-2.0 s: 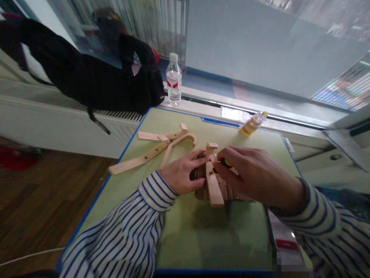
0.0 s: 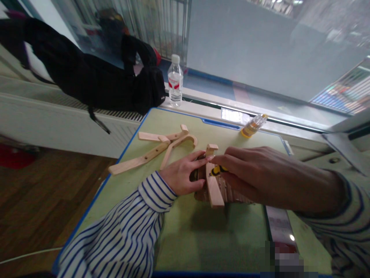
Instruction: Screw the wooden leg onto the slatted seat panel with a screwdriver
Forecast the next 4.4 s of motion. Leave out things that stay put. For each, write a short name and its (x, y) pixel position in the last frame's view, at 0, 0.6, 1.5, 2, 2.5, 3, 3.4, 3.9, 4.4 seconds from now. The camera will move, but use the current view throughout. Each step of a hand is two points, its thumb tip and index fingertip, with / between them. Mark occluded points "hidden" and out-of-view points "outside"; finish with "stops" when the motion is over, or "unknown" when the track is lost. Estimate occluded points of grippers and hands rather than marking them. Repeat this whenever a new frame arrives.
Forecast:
yellow and black screwdriver: (220, 169) (222, 164) (224, 162) (218, 169) (220, 164) (224, 161) (217, 166) (219, 163) (220, 166)
left hand: (204, 183)/(213, 159) (203, 182)/(215, 160) (220, 177)/(217, 175) (220, 178)/(218, 168) (218, 174)/(221, 173) (221, 175)/(219, 165) (220, 176)/(218, 169) (219, 177)/(221, 172) (221, 177)/(217, 166)
right hand: (227, 179)/(220, 173) (216, 167)/(226, 167) (217, 166)/(228, 162) (223, 175)/(221, 176) (222, 170)/(218, 167) (221, 172)/(218, 166) (225, 172)/(215, 170) (217, 172)/(217, 169) (225, 173)/(217, 168)

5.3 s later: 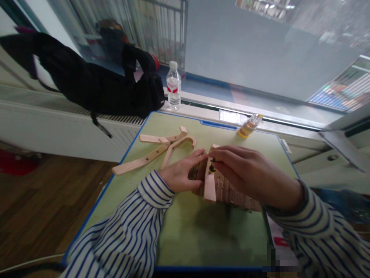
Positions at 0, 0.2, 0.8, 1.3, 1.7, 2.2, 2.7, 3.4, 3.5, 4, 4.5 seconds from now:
yellow and black screwdriver: (213, 165) (218, 162) (223, 162) (224, 163) (221, 165) (221, 165) (221, 163) stops
left hand: (202, 184)/(211, 154) (205, 187)/(211, 156) (213, 191)/(213, 157) (211, 190)/(211, 156) (210, 183)/(207, 156) (215, 189)/(209, 155) (206, 186)/(207, 158) stops
right hand: (217, 168)/(209, 162) (219, 167)/(209, 160) (220, 170)/(217, 160) (219, 166)/(218, 160) (222, 171)/(210, 157) (223, 170)/(211, 157) (221, 170)/(212, 157) (227, 170)/(212, 154) (230, 172)/(212, 158) (221, 174)/(219, 165) (217, 169)/(219, 164)

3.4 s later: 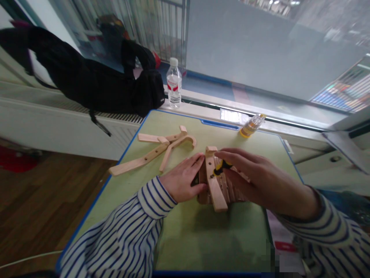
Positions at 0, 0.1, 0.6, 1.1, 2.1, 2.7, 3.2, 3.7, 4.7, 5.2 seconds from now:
yellow and black screwdriver: (223, 167) (223, 169) (225, 167) (225, 166) (224, 166) (219, 168) (217, 171) (223, 167) (219, 168) (220, 164)
right hand: (229, 174)/(213, 156) (232, 176)/(213, 160) (222, 177)/(220, 167) (218, 172)/(220, 166) (220, 170)/(218, 161) (224, 176)/(211, 157) (228, 181)/(210, 169) (220, 177)/(220, 169) (222, 177)/(208, 167) (216, 172)/(212, 160)

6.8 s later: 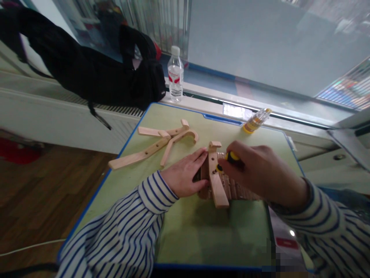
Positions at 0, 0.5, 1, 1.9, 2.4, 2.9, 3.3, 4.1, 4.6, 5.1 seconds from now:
yellow and black screwdriver: (230, 160) (219, 162) (220, 164) (222, 164) (225, 163) (223, 164) (219, 168) (221, 168) (219, 171) (222, 169)
left hand: (206, 183)/(207, 153) (207, 184)/(210, 153) (206, 183)/(208, 153) (206, 174)/(209, 153) (205, 174)/(208, 153) (206, 174)/(209, 153) stops
right hand: (223, 162)/(233, 162) (220, 169)/(219, 163) (221, 162)/(222, 161) (224, 168)/(221, 165) (223, 161)/(232, 163) (227, 163)/(224, 160) (221, 172)/(222, 169) (222, 165)/(228, 162) (222, 176)/(223, 174) (221, 167)/(227, 166)

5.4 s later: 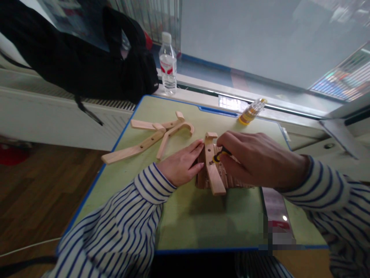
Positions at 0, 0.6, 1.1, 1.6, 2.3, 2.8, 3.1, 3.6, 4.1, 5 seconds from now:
yellow and black screwdriver: (220, 154) (217, 158) (219, 158) (222, 152) (223, 153) (221, 151) (221, 146) stops
left hand: (204, 165)/(206, 144) (202, 165)/(205, 145) (203, 165)/(205, 145) (202, 164)/(204, 145) (202, 164)/(204, 145) (206, 152)/(210, 147) (215, 161)/(217, 152) (218, 157)/(216, 150) (219, 159)/(220, 154) (220, 158)/(214, 151)
right hand: (221, 158)/(223, 155) (224, 164)/(223, 164) (222, 159)/(227, 160) (226, 158)/(225, 154) (221, 155)/(229, 153) (216, 150)/(227, 149) (214, 149)/(224, 149) (220, 151)/(217, 143) (220, 157)/(217, 148) (228, 153)/(219, 147)

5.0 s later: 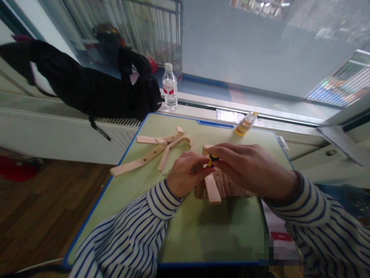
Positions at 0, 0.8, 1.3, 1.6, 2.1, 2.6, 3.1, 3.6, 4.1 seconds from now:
left hand: (214, 170)/(209, 164) (210, 166)/(207, 159) (210, 168)/(209, 158) (210, 165)/(214, 160) (208, 167)/(207, 158) stops
right hand: (218, 166)/(211, 161) (208, 162)/(208, 151) (212, 163)/(210, 159) (210, 159)/(215, 155) (208, 160)/(207, 149) (211, 162)/(208, 159) (210, 159)/(212, 154) (216, 163)/(206, 161) (211, 162)/(214, 159)

